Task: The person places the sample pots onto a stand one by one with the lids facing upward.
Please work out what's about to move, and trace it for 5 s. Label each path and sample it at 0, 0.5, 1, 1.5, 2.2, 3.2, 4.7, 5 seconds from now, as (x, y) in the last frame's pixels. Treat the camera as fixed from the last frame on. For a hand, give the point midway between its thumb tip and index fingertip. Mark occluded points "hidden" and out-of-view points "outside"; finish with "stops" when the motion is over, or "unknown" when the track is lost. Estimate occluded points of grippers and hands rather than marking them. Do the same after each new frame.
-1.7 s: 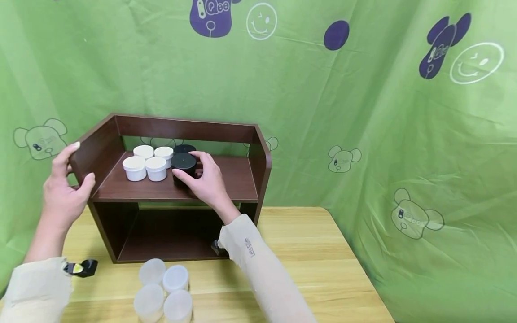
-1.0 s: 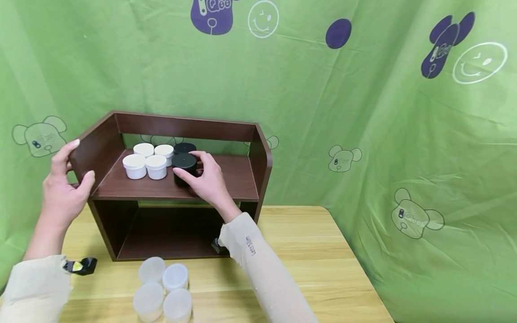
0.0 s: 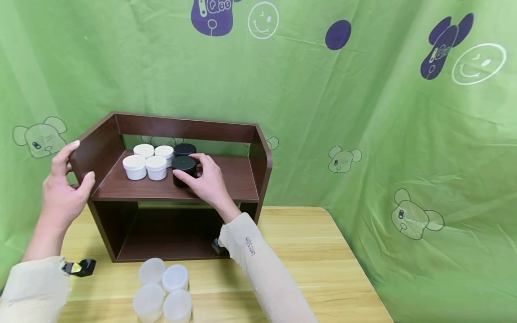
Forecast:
right hand: (196, 163) (197, 164) (195, 164) (198, 164) (197, 164) (201, 164) (191, 287) (192, 293)

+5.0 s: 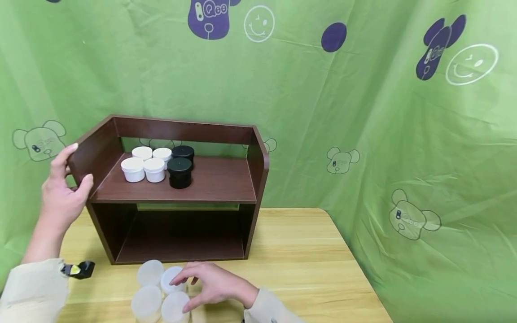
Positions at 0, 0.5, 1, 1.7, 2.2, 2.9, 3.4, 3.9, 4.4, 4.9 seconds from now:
translucent sample pot: (175, 309) (175, 309) (176, 308) (178, 308) (178, 303) (177, 297) (178, 286) (185, 259) (196, 218) (207, 186)
right hand: (190, 295) (188, 295) (189, 304) (189, 307) (189, 302) (188, 294) (191, 284) (197, 255) (208, 212) (220, 180)

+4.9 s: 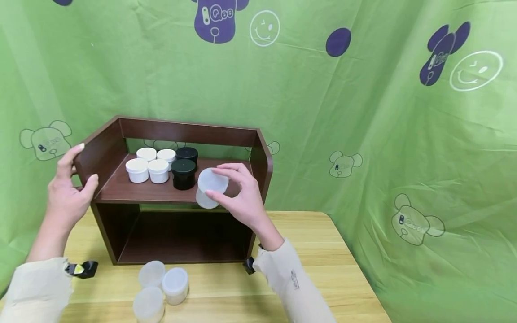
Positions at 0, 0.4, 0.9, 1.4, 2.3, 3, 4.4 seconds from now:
translucent sample pot: (212, 188) (215, 170) (211, 163) stops
right hand: (224, 182) (226, 162) (223, 154) (222, 154) (222, 152) (222, 153) (219, 158)

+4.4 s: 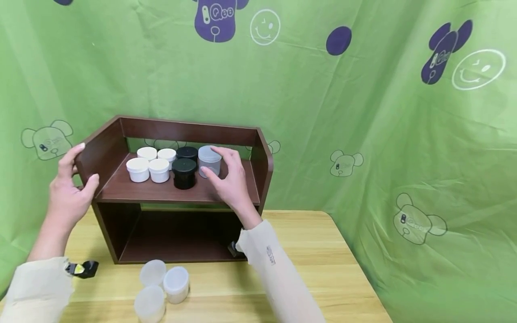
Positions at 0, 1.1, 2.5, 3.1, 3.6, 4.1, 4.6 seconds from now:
translucent sample pot with whitish lid: (176, 284) (176, 284) (175, 284) (179, 281) (184, 266) (193, 247) (197, 228)
right hand: (220, 158) (189, 256) (187, 279) (190, 276) (196, 259) (206, 239) (213, 222)

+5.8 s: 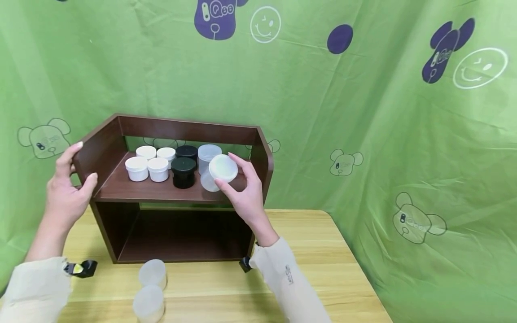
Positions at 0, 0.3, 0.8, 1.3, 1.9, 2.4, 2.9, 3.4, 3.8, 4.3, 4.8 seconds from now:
translucent sample pot with whitish lid: (220, 172) (215, 173) (208, 174) stops
right hand: (235, 168) (231, 166) (224, 168) (225, 166) (224, 166) (225, 167) (224, 167) (227, 166) (198, 204) (167, 248) (163, 268)

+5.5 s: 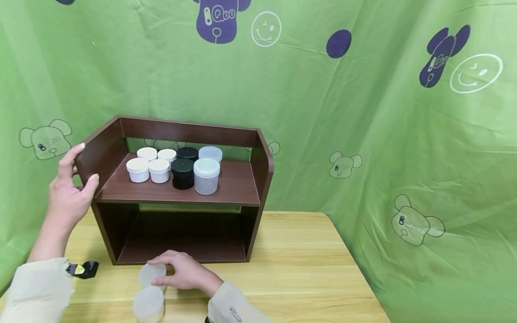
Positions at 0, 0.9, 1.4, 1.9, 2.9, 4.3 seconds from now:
translucent sample pot: (153, 275) (156, 270) (162, 263) (175, 247) (207, 209) (241, 152)
right hand: (164, 271) (169, 262) (175, 253) (190, 239) (222, 201) (256, 143)

